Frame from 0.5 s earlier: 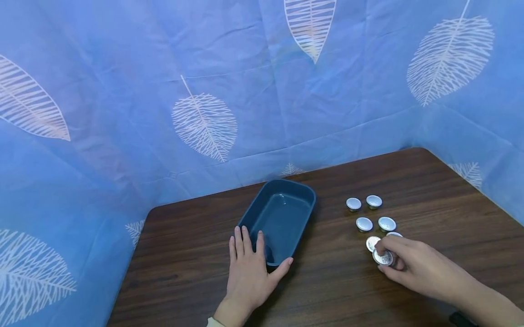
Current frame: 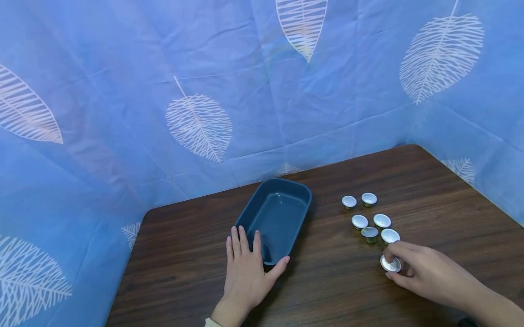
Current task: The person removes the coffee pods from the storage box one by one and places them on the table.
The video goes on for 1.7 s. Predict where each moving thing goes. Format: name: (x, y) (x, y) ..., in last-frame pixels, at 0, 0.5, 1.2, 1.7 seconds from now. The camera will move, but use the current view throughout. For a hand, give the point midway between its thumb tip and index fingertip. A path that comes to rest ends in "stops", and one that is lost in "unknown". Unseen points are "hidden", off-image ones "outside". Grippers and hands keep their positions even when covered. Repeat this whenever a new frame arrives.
right hand: (393, 273) (393, 267) (375, 256) (372, 254)

